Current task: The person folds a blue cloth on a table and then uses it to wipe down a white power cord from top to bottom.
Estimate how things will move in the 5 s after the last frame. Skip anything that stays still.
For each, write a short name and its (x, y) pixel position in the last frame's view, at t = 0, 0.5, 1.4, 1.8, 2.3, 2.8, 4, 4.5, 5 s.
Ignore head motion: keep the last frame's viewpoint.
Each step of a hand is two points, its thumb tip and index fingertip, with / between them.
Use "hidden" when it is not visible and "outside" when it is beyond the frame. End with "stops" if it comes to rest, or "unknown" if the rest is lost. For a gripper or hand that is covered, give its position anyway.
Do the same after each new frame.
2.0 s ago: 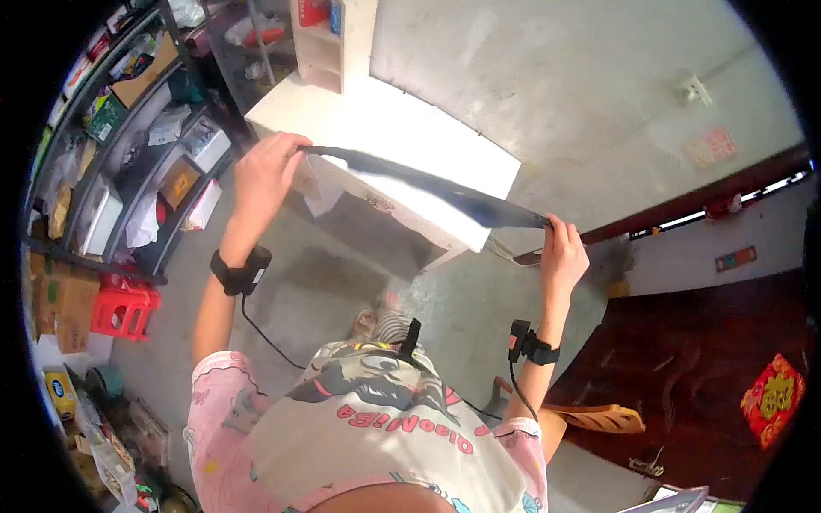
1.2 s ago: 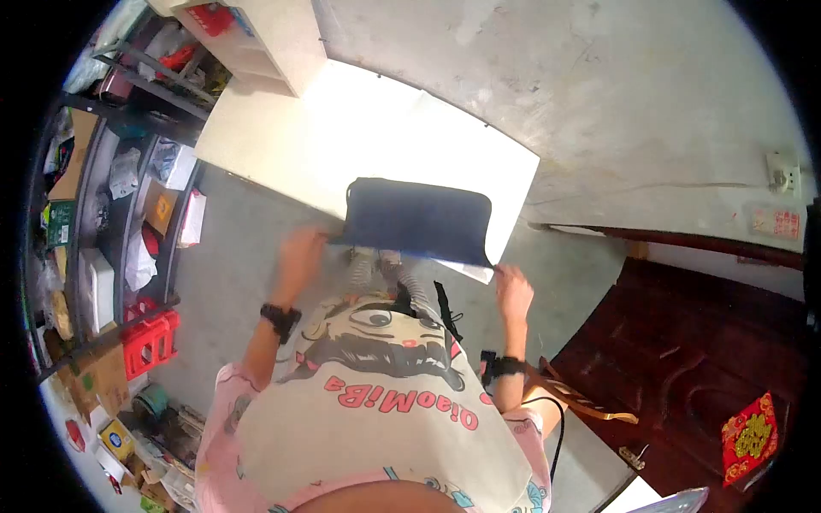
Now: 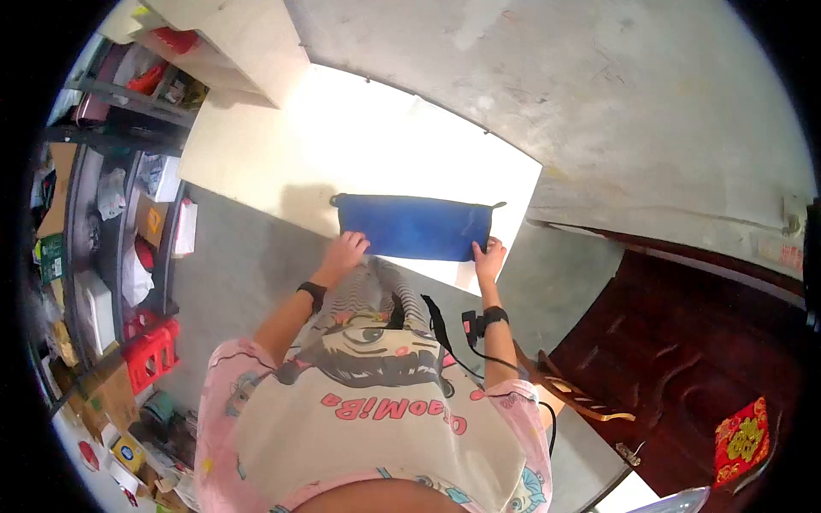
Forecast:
blue cloth: (414, 227) (428, 209) (405, 222) (416, 215) (463, 175) (473, 156) (409, 213) (413, 199) (434, 190)
flat white plastic packet: hidden (427, 123) (427, 123) (427, 123) (427, 123) (426, 123) (387, 180) (399, 86) (399, 86)
left hand: (362, 251)/(366, 242) (350, 191)/(359, 178) (384, 233)/(378, 202) (397, 228)/(390, 199) (447, 190)/(437, 158) (460, 157)/(448, 130) (379, 229)/(384, 204) (410, 197)/(410, 167) (430, 211)/(447, 172)
right hand: (477, 241)/(496, 233) (506, 220)/(511, 220) (427, 249)/(444, 226) (433, 228)/(463, 215) (480, 181)/(503, 162) (482, 166)/(504, 144) (395, 238)/(409, 214) (403, 221)/(420, 195) (432, 214)/(456, 196)

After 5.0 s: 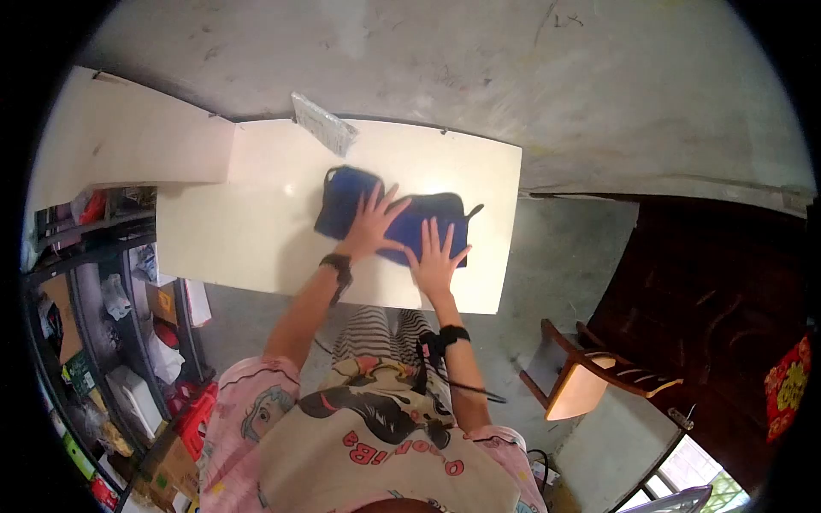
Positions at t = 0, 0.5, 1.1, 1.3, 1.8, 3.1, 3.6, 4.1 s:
blue cloth: (400, 221) (419, 163) (399, 197) (395, 227) (413, 192) (467, 262) (483, 170) (480, 187)
left hand: (403, 244)/(409, 196) (421, 186)/(424, 132) (406, 226)/(368, 179) (394, 262)/(359, 221) (403, 215)/(385, 162) (451, 285)/(454, 268) (465, 210)/(476, 166) (465, 223)/(472, 173)
right hand: (407, 246)/(428, 219) (422, 183)/(437, 153) unknown

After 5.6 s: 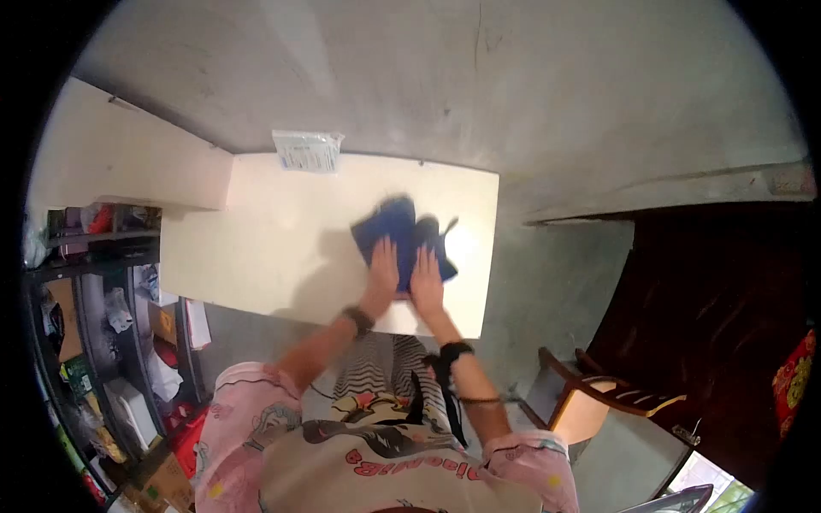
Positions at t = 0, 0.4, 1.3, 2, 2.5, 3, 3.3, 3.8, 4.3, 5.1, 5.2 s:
blue cloth: (405, 244) (402, 191) (264, 263) (265, 207) (398, 213) (359, 248) (311, 286) (288, 188) (304, 278) (288, 191) (287, 188)
left hand: (399, 274)/(390, 239) (395, 237)/(391, 193) (269, 295)/(245, 260) (277, 244)/(265, 220) (397, 238)/(392, 223) (348, 292)/(340, 265) (303, 320)/(298, 306) (286, 215)/(280, 202) (310, 316)/(299, 299) (293, 213)/(289, 206) (294, 212)/(289, 206)
right hand: (414, 271)/(420, 248) (405, 232)/(418, 186) (278, 264)/(279, 244) (278, 245)/(277, 211) (412, 254)/(406, 224) (365, 279)/(366, 249) (314, 306)/(312, 285) (299, 212)/(300, 183) (315, 309)/(312, 279) (294, 221)/(296, 183) (293, 219)/(295, 177)

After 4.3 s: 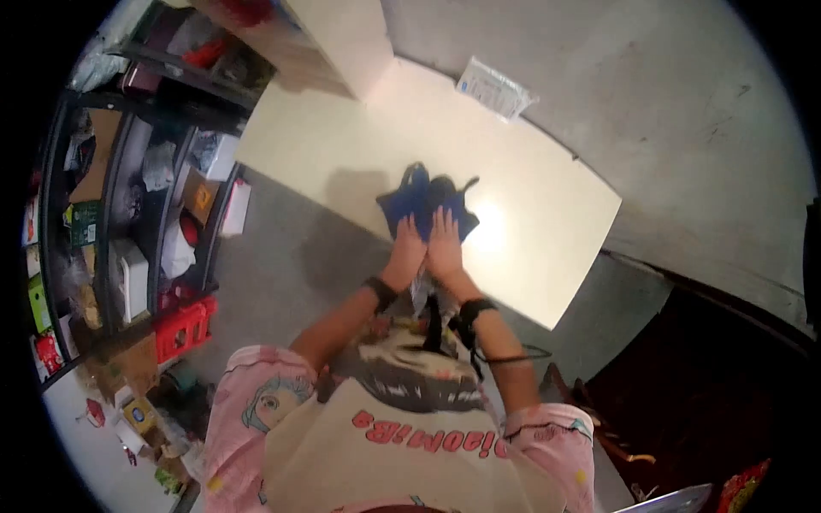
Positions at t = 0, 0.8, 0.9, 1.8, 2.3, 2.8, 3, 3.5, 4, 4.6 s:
blue cloth: (427, 208) (442, 117) (443, 115) (433, 179) (434, 172) (436, 149) (434, 136) (436, 160) (440, 181) (455, 139)
left hand: (415, 247)/(410, 226) (439, 140)/(434, 132) (441, 140)/(435, 132) (433, 224)/(422, 192) (434, 203)/(414, 165) (431, 172)/(417, 131) (433, 179)/(420, 128) (429, 200)/(418, 150) (425, 221)/(425, 172) (432, 176)/(446, 132)
right hand: (425, 243)/(437, 212) (439, 149)/(455, 115) (438, 147)/(456, 109) (436, 230)/(446, 180) (436, 205)/(446, 163) (437, 194)/(455, 139) (442, 178)/(452, 128) (441, 208)/(459, 159) (438, 228)/(459, 178) (439, 186)/(464, 144)

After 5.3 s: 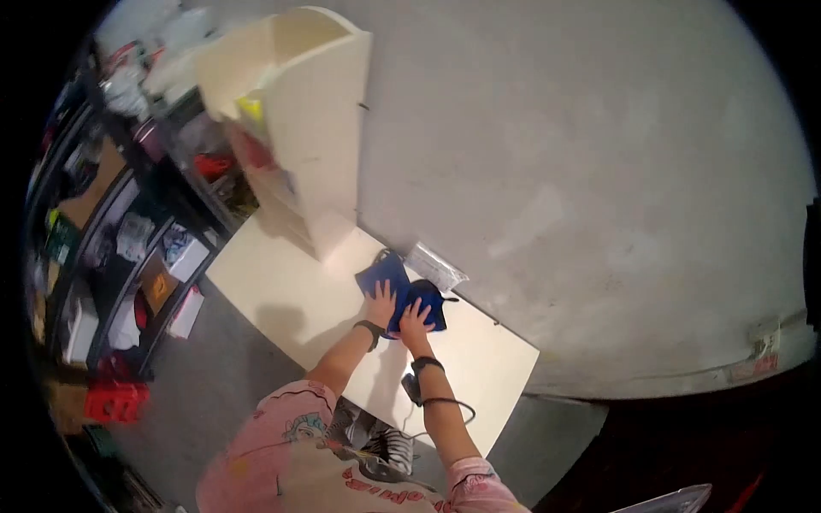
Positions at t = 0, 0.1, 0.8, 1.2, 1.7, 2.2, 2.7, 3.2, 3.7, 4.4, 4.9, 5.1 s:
blue cloth: (402, 291) (399, 296) (380, 350) (383, 349) (394, 326) (406, 309) (407, 321) (435, 413) (449, 396) (470, 349) (464, 363) (457, 379)
left hand: (385, 327)/(393, 288) (384, 330)/(389, 289) (374, 381)/(370, 346) (372, 361)/(372, 341) (381, 342)/(383, 321) (379, 343)/(392, 304) (382, 357)/(393, 321) (418, 446)/(423, 414) (430, 422)/(444, 381) (455, 376)/(457, 331) (445, 384)/(454, 351) (436, 400)/(448, 372)
right hand: (389, 335)/(411, 303) (387, 339)/(407, 307) (373, 392)/(390, 363) (374, 386)/(387, 359) (382, 367)/(397, 340) (390, 350)/(404, 322) (393, 362)/(406, 334) (429, 445)/(440, 431) (439, 410)/(469, 387) (473, 366)/(495, 341) (458, 380)/(478, 358) (449, 405)/(470, 378)

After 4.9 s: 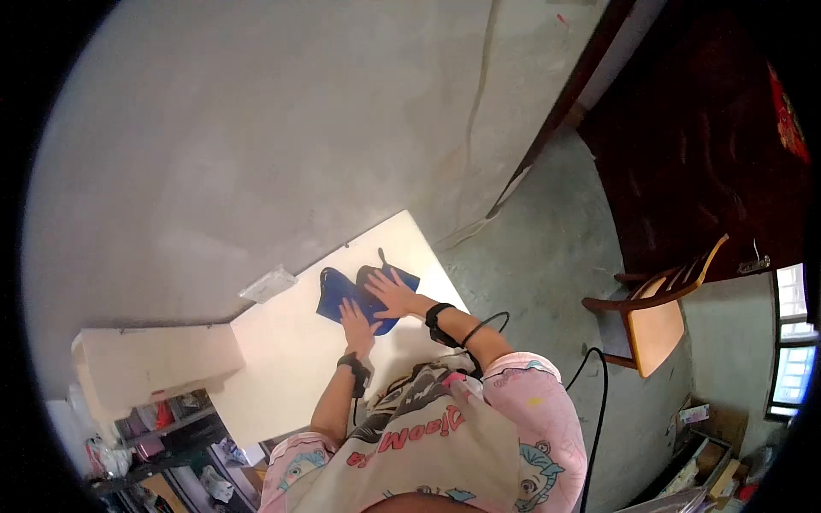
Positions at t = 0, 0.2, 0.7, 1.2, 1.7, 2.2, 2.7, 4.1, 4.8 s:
blue cloth: (366, 296) (376, 313) (397, 362) (423, 345) (565, 144) (548, 111) (568, 114) (572, 111) (575, 156)
white power cord: (481, 90) (481, 90) (481, 90) (481, 90) (481, 90) (482, 60) (501, 61) (530, 70) (527, 88)
left hand: (379, 322)/(351, 299) (389, 339)/(365, 317) (385, 370)/(381, 361) (415, 317)/(414, 292) (416, 93)/(404, 91) (504, 90)/(495, 74) (531, 110)/(523, 96) (568, 137)/(547, 106) (549, 176)/(549, 158)
right hand: (376, 314)/(368, 281) (394, 335)/(381, 301) (402, 358)/(411, 341) (420, 313)/(415, 301) (556, 101)/(553, 91) (529, 74)/(532, 53) (540, 81)/(548, 56) (557, 13)/outside (557, 74)/(542, 59)

